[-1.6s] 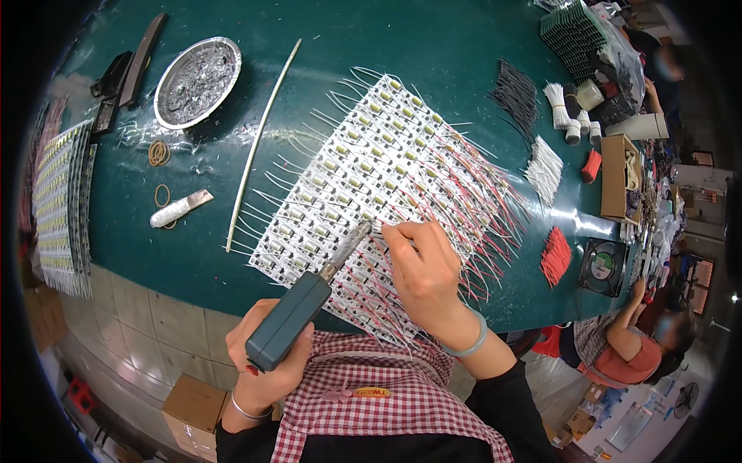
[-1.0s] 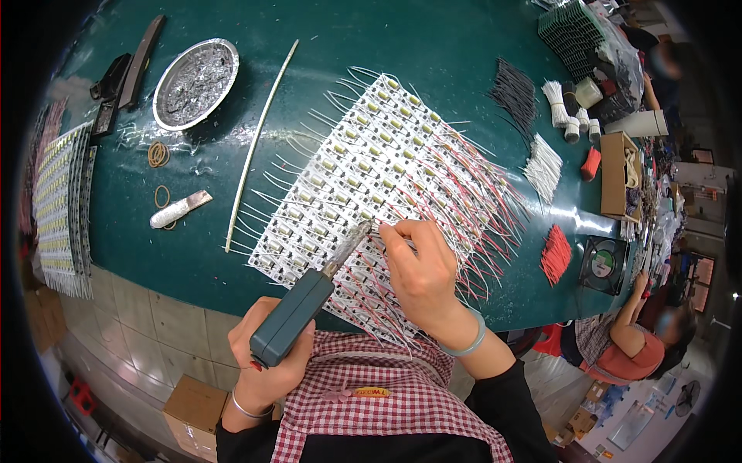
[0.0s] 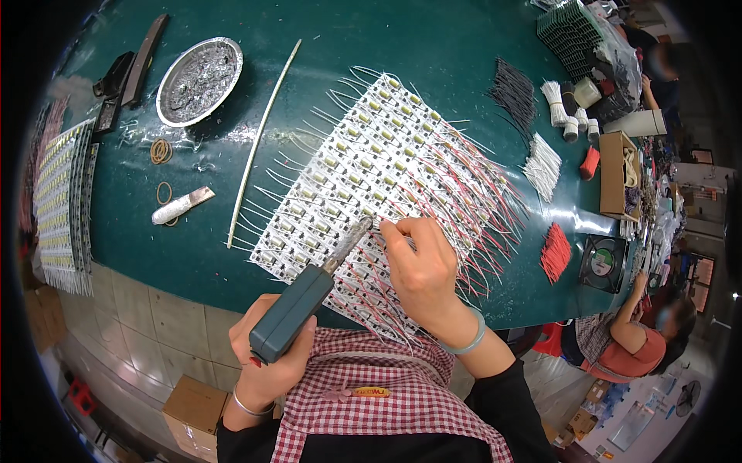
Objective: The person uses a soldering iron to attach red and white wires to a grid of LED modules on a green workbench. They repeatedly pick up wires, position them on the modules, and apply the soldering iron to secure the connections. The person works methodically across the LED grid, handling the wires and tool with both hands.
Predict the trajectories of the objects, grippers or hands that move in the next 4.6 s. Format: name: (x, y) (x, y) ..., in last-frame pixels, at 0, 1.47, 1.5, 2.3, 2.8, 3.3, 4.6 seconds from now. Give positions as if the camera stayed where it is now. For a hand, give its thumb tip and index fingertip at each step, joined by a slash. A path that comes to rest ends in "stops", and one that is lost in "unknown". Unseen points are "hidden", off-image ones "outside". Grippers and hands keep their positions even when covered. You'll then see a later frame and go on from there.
dark green soldering gun: (300, 301) (271, 307) (273, 307) (292, 311) (283, 318) (279, 325) (273, 328)
small bunch of white wires: (392, 226) (386, 238) (385, 238) (383, 237) (383, 238) (378, 252) (374, 251)
left hand: (308, 319)/(298, 308) (292, 340)/(272, 311) (295, 340)/(277, 314) (302, 334)/(294, 322) (298, 338)/(288, 322) (292, 347)/(281, 329) (289, 349)/(278, 332)
right hand: (394, 246)/(387, 224) (388, 263)/(380, 241) (387, 261)/(379, 240) (386, 260)/(377, 238) (385, 259)/(377, 239) (379, 274)/(371, 255) (374, 271)/(369, 253)

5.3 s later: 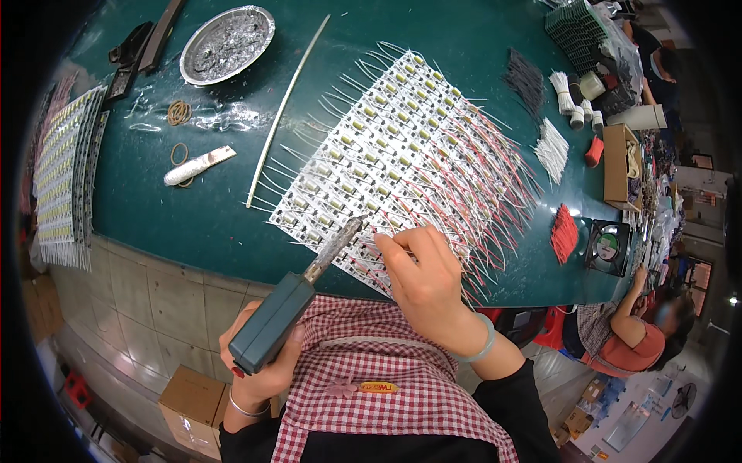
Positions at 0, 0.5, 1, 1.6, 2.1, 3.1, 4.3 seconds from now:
dark green soldering gun: (282, 308) (288, 311) (291, 310) (280, 312) (280, 315) (280, 325) (268, 333)
small bunch of white wires: (390, 236) (387, 231) (386, 232) (385, 231) (386, 232) (378, 248) (374, 258)
left hand: (298, 330)/(286, 310) (299, 333)/(288, 318) (301, 330)/(291, 317) (294, 334)/(281, 314) (291, 339)/(280, 319) (289, 345)/(280, 330) (283, 352)/(272, 334)
right hand: (391, 259)/(382, 237) (389, 253)/(382, 232) (389, 255)/(380, 231) (388, 254)/(381, 233) (388, 255)/(381, 233) (378, 267)/(372, 252) (376, 273)/(368, 262)

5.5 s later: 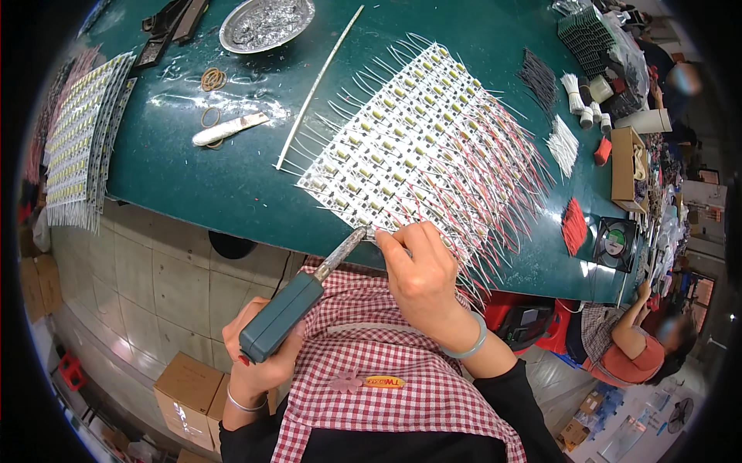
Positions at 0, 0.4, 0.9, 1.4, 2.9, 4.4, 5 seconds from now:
dark green soldering gun: (291, 306) (268, 310) (234, 280) (237, 235) (252, 55) (394, 101) (427, 122)
small bunch of white wires: (390, 233) (385, 234) (485, 245) (553, 137) hidden hidden hidden
small bunch of black wires: hidden hidden hidden hidden (542, 73) (491, 96) (489, 112)
left hand: (299, 325)/(289, 312) (287, 329)/(275, 307) (259, 302)/(235, 274) (270, 265)/(237, 228) (287, 97)/(259, 68) (410, 143)/(388, 102) (436, 151)/(427, 133)
right hand: (389, 252)/(384, 231) (386, 253)/(381, 233) (493, 250)/(492, 243) (552, 140)/(555, 134) (545, 80)/(545, 73) (508, 112)/(501, 95) (488, 128)/(487, 102)

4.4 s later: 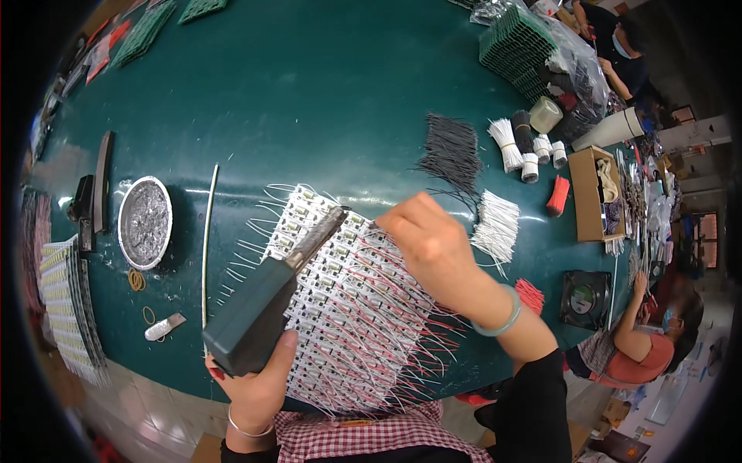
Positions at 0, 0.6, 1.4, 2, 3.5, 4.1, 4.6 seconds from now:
dark green soldering gun: (262, 299) (303, 299) (311, 300) (297, 309) (292, 321) (291, 323) (301, 320)
small bunch of black wires: (378, 225) (384, 238) (385, 236) (386, 236) (378, 253) stops
left hand: (286, 336)/(256, 304) (316, 329)/(304, 314) (317, 329)/(309, 321) (311, 336)/(301, 321) (306, 347)/(293, 331) (305, 350)/(293, 333) (311, 347)/(302, 335)
right hand: (404, 234)/(388, 221) (387, 256)/(377, 230) (385, 254)/(377, 228) (386, 254)/(376, 230) (378, 270)/(366, 244) stops

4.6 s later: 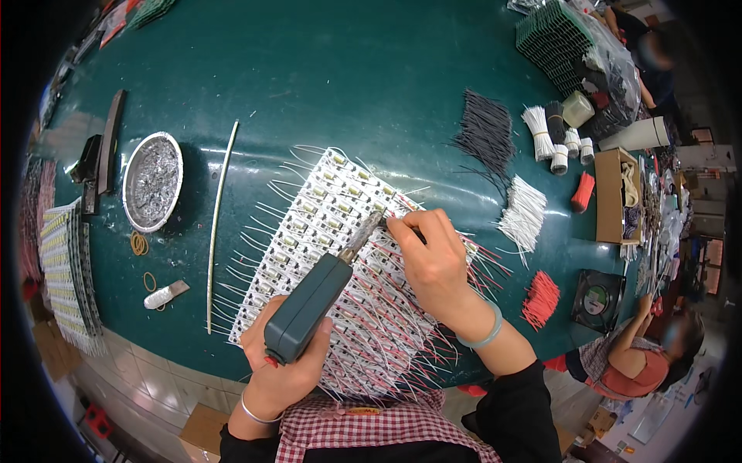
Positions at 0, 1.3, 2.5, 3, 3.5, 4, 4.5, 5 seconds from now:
dark green soldering gun: (317, 294) (316, 294) (263, 297) (316, 289) (247, 307) (142, 297) (271, 316) (302, 312)
small bunch of black wires: (410, 229) (411, 230) (411, 232) (410, 231) (409, 231) (418, 233) (404, 250) (404, 248)
left hand: (324, 324)/(316, 310) (326, 323)/(317, 308) (276, 329)/(252, 305) (326, 320)/(316, 304) (264, 331)/(247, 315) (180, 314)/(155, 291) (300, 347)/(279, 320) (316, 337)/(305, 321)
right hand: (405, 245)/(397, 220) (404, 244)/(396, 219) (406, 247)/(398, 222) (403, 245)/(395, 219) (405, 245)/(398, 220) (414, 248)/(406, 224) (404, 270)/(391, 242) (398, 262)/(388, 238)

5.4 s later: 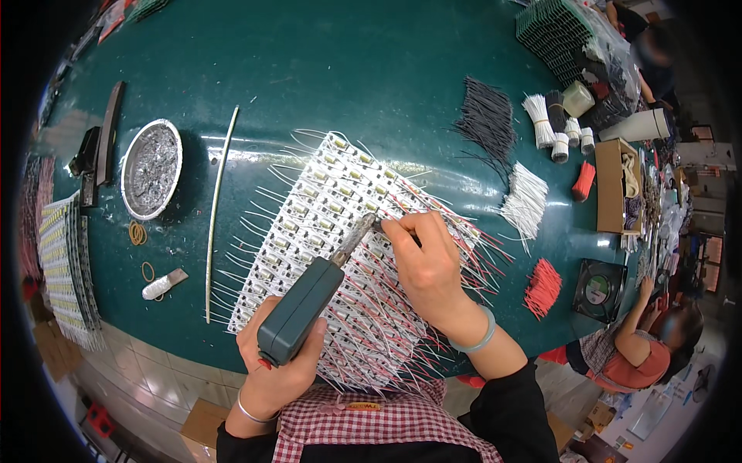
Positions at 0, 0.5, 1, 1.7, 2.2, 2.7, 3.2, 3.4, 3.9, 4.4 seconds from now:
dark green soldering gun: (310, 296) (308, 297) (311, 297) (296, 300) (285, 302) (284, 310) (297, 311) (298, 311) (304, 310) (292, 314)
left hand: (320, 322)/(308, 310) (321, 323)/(310, 312) (319, 324)/(309, 311) (314, 326)/(303, 307) (305, 327)/(290, 309) (303, 335)/(286, 314) (309, 339)/(296, 321) (309, 337)/(296, 321) (310, 337)/(302, 328) (304, 339)/(294, 323)
right hand: (399, 248)/(391, 222) (397, 247)/(390, 221) (400, 246)/(391, 218) (401, 245)/(391, 218) (431, 261)/(420, 235) (397, 261)/(386, 237) (392, 258)/(382, 236) stops

